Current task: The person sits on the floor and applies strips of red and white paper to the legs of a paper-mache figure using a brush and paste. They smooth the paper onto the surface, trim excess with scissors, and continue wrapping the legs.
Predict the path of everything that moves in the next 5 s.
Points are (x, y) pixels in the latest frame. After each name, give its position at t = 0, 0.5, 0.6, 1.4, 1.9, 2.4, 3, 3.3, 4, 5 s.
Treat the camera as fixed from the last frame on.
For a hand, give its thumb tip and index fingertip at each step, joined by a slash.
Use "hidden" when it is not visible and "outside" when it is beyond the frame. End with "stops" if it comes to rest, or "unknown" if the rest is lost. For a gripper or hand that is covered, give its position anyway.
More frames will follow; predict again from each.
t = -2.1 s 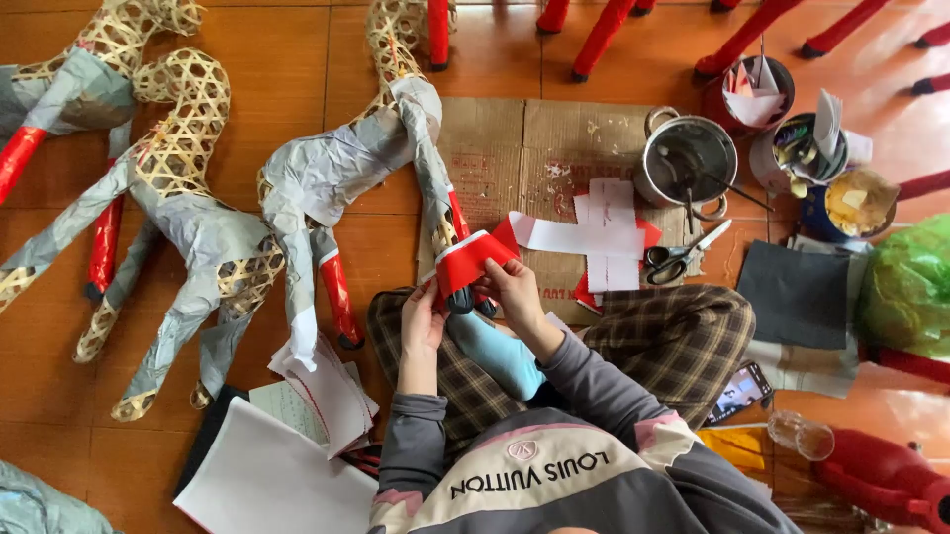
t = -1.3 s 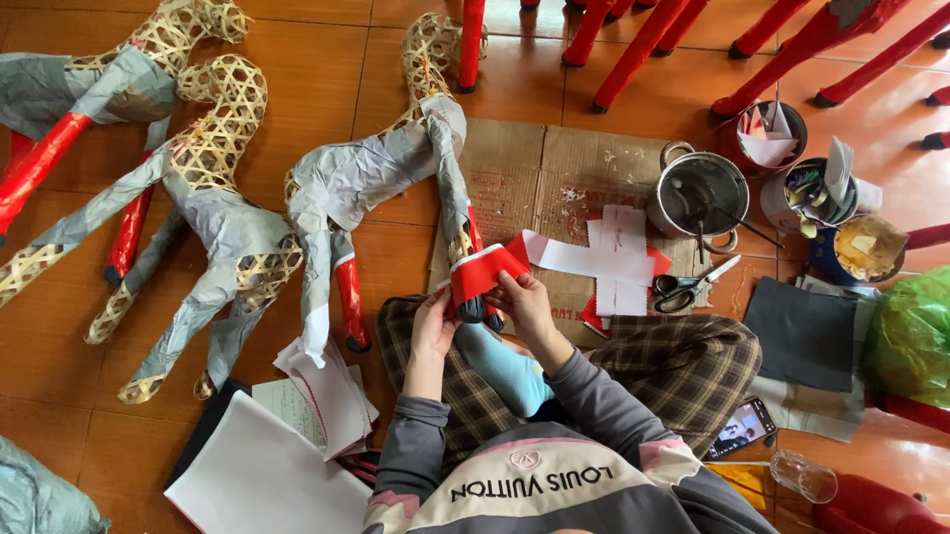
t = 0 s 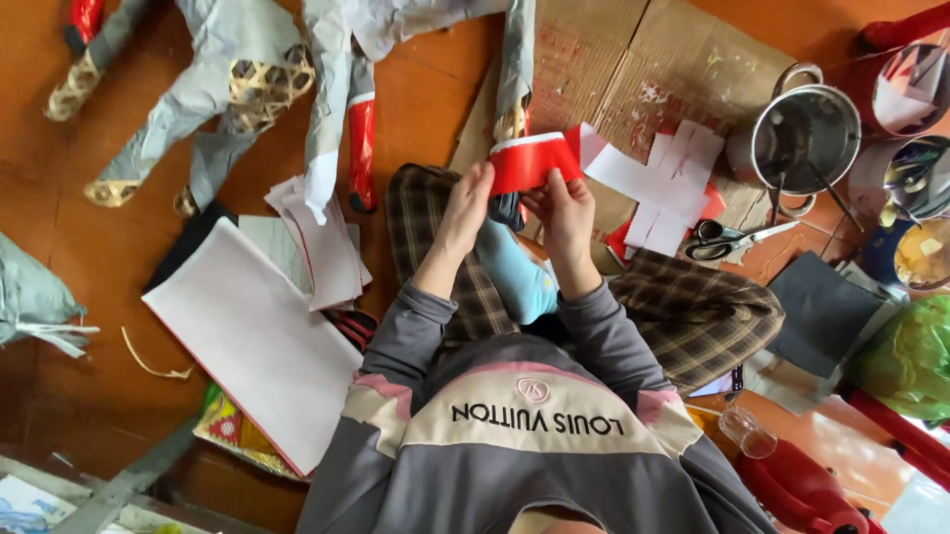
paper-mache bamboo horse figure: (416, 15) (369, 49) (367, 48) (403, 21) (412, 14) (416, 15) outside (430, 1) (426, 5) outside
long red paper strip with white back: (561, 154) (555, 162) (554, 162) (544, 137) (551, 156) (445, 125) (607, 120) (568, 137) (607, 135) (470, 11)
left hand: (499, 154)/(494, 154) (497, 167)/(495, 166) (502, 165)/(499, 168) (512, 175)/(486, 158) (501, 158)/(493, 143) (424, 105)/(377, 64) (524, 156)/(486, 126) (532, 170)/(505, 155) (531, 168)/(502, 138) (586, 43)/outside
right hand: (558, 170)/(554, 179) (559, 182)/(554, 177) (558, 182)/(553, 179) (526, 168)/(523, 155) (495, 139)/(500, 145) (508, 151)/(510, 148) (543, 150)/(538, 159) (541, 150)/(538, 157) (514, 154)/(519, 149) (493, 148)/(521, 122)

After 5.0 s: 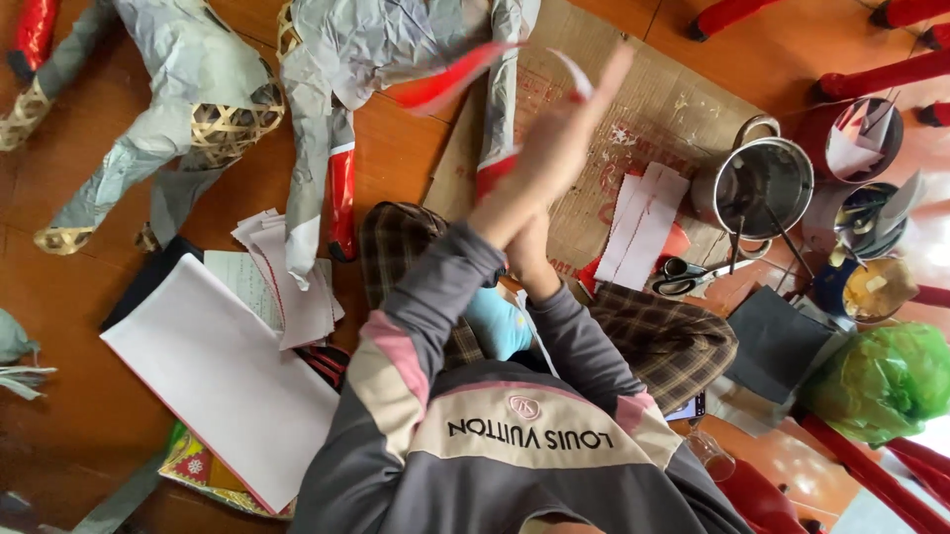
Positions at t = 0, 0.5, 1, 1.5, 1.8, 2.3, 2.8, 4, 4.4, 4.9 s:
paper-mache bamboo horse figure: (404, 39) (449, 32) (464, 30) (449, 30) (439, 28) (434, 29) (425, 36) (442, 66) (419, 55) (407, 47)
long red paper strip with white back: (478, 67) (602, 164) (605, 164) (497, 167) (531, 38) (573, 126) (552, 133) (503, 97) (563, 107) (520, 126)
left hand: (597, 107)/(625, 51) (560, 188)/(512, 150) (561, 188)/(521, 152) (567, 192)/(511, 124) (539, 64)/outside (517, 152)/(502, 128) (544, 160)/(517, 149) (507, 92)/(471, 24) (535, 112)/(500, 50) (522, 136)/(493, 112)
right hand: (493, 198)/(524, 173) (548, 173)/(543, 182) (571, 168)/(547, 167) (534, 120)/(512, 137) (524, 143)/(570, 99) (555, 133)/(549, 145) (539, 151)/(537, 174) (518, 151)/(575, 94) (552, 124)/(541, 134) (536, 146)/(528, 162)

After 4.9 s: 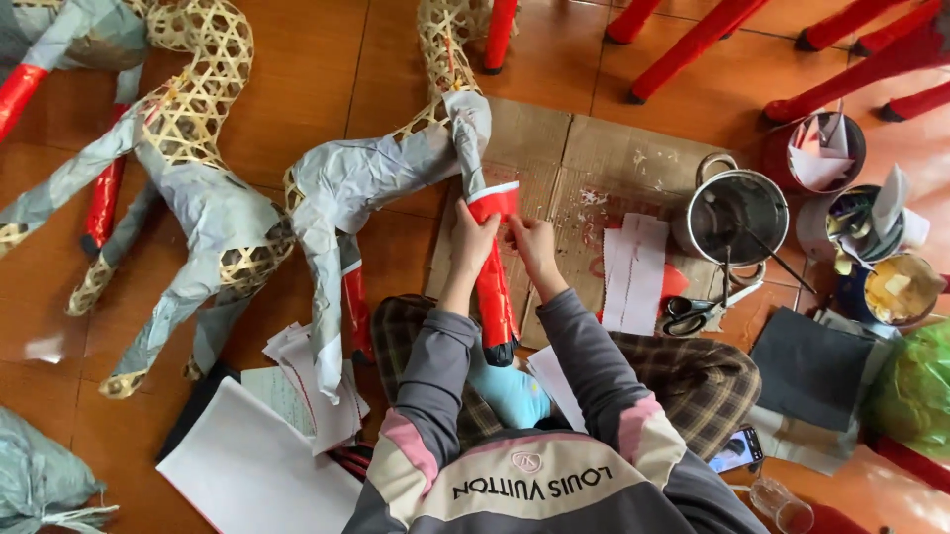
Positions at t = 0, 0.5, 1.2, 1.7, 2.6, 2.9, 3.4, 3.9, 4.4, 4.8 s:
paper-mache bamboo horse figure: (386, 168) (395, 159) (388, 163) (382, 166) (402, 166) (406, 168) (407, 171) (404, 161) (404, 147) (400, 152)
long red paper strip with white back: (493, 205) (483, 215) (473, 228) (467, 226) (497, 235) (499, 236) (498, 243) (502, 271) (497, 219) (501, 215)
thin paste brush: hidden hidden (736, 220) (691, 267) (528, 254) (518, 238) (746, 264) (740, 270) stops
left hand: (496, 212)/(468, 198) (510, 219)/(471, 191) (480, 187)/(476, 206) (475, 193)/(471, 199) (467, 196)/(472, 180) (439, 207)/(467, 183) (451, 204)/(477, 181) (507, 218)/(494, 177) (490, 178)/(485, 168) (511, 205)/(493, 191)
right hand: (510, 217)/(507, 232) (474, 185)/(477, 193) (707, 242)/(706, 230) (680, 299)/(696, 288) (556, 283)/(543, 263) (548, 271)/(536, 254) (753, 297)/(749, 283) (520, 298)/(504, 288) (494, 298)/(490, 286) (488, 312)/(490, 295)

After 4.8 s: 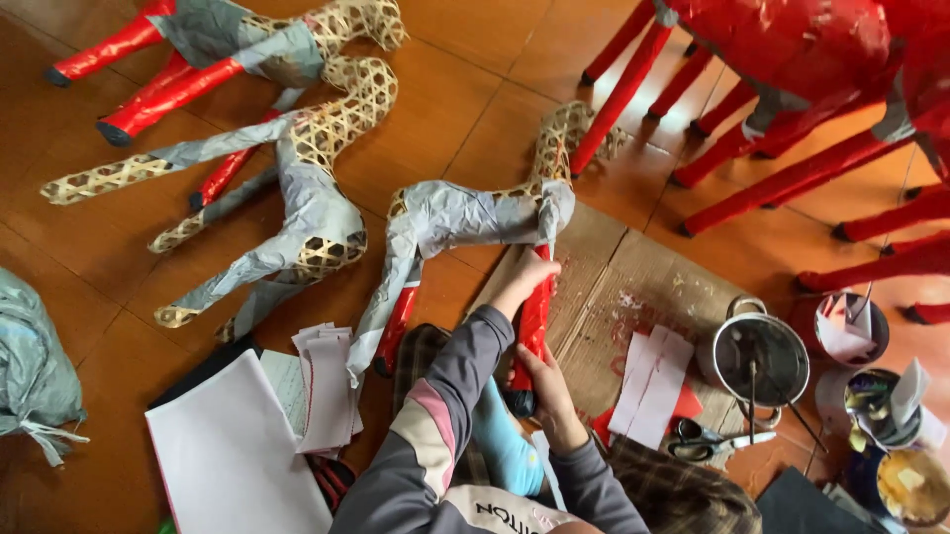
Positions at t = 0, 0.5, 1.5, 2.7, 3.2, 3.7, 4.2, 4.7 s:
paper-mache bamboo horse figure: (475, 217) (480, 213) (507, 203) (508, 162) stops
long red paper strip with white back: (537, 297) (537, 288) (606, 233) (616, 193) stops
handwritten notepad: (283, 386) (283, 386) (283, 386) (283, 386) (283, 386) (323, 374) (309, 383) (252, 420)
stack of short white paper strips: (328, 386) (328, 386) (328, 386) (342, 346) (356, 310) stops
left hand: (560, 274)/(547, 261) (488, 285)/(475, 249) (508, 329)/(502, 324) (334, 381)/(317, 374) (346, 372)/(343, 368) (335, 411)/(345, 419) (337, 414)/(332, 434) (207, 433)/(196, 432)
right hand: (521, 347)/(524, 337) (532, 342)/(537, 329) (662, 326)/(650, 322) (583, 373)/(581, 366) (563, 391)/(565, 383) (568, 393)/(565, 386) (567, 395)/(564, 389) (564, 403)/(567, 386)

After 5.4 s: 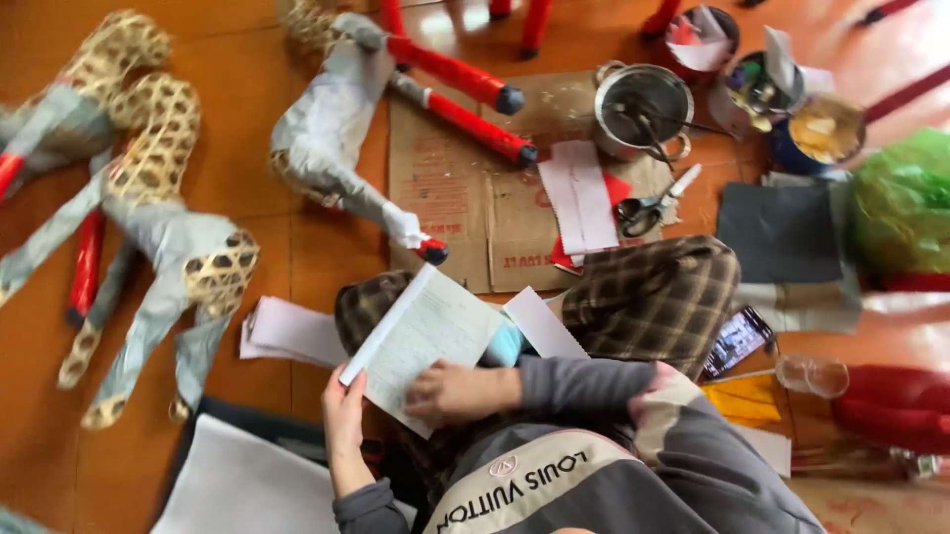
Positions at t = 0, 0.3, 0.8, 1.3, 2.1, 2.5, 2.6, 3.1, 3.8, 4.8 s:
handwritten notepad: (420, 344) (424, 352) (429, 356) (428, 367) (369, 441) outside stops
handwritten paper sheet: hidden hidden hidden (447, 328) (475, 298) (476, 295) (470, 299) (487, 304) (463, 291) (467, 312)
left hand: (360, 376)/(358, 361) (361, 370)/(360, 356) (362, 373)/(358, 354) (375, 389)/(362, 357) (289, 457)/(289, 445) (286, 483)/(256, 476) (326, 434)/(308, 416) (446, 308)/(456, 297) (450, 318)/(449, 322) (432, 322)/(432, 313)
right hand: (437, 420)/(407, 409) (422, 432)/(411, 423) (422, 428)/(426, 420) (412, 342)/(422, 336) (507, 235)/(512, 237) (504, 234)/(508, 237) (497, 239)/(502, 242) (514, 243)/(514, 248) (512, 248)/(509, 246) (489, 276)/(490, 273)

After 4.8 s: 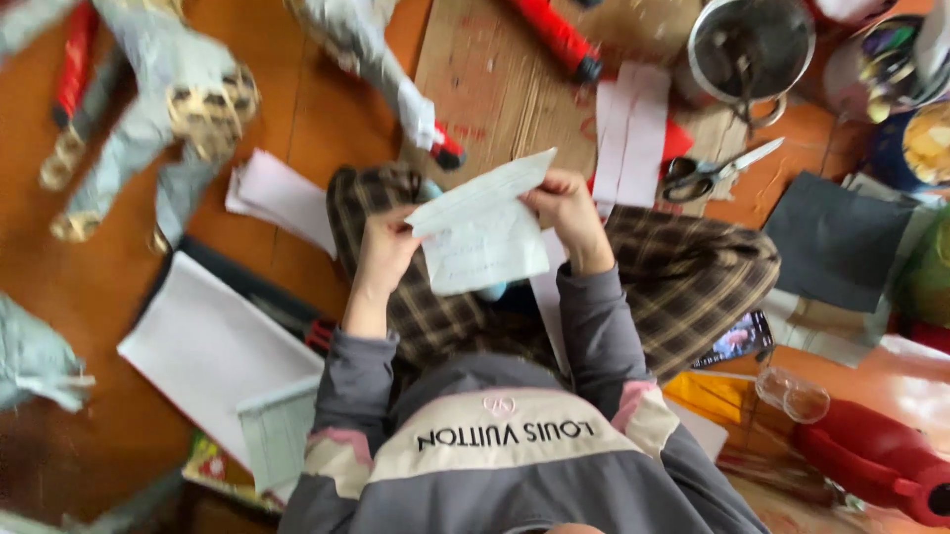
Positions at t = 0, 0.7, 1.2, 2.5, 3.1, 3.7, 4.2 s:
paper-mache bamboo horse figure: (349, 22) (349, 22) (349, 22) (349, 22) (349, 22) outside outside
handwritten paper sheet: (481, 227) (472, 248) (449, 240) (428, 181) (412, 172) (386, 145) (381, 154)
left hand: (439, 227)/(442, 218) (427, 224)/(427, 204) (441, 200)/(446, 186) (386, 183)/(415, 178) (396, 163)/(416, 162) (361, 150)/(397, 155) (405, 153)/(409, 152)
right hand: (517, 194)/(520, 191) (521, 210)/(491, 206) (462, 214)/(460, 210) (448, 145)/(454, 160) (445, 146)/(455, 155) (409, 157)/(423, 158) (403, 138)/(408, 128)

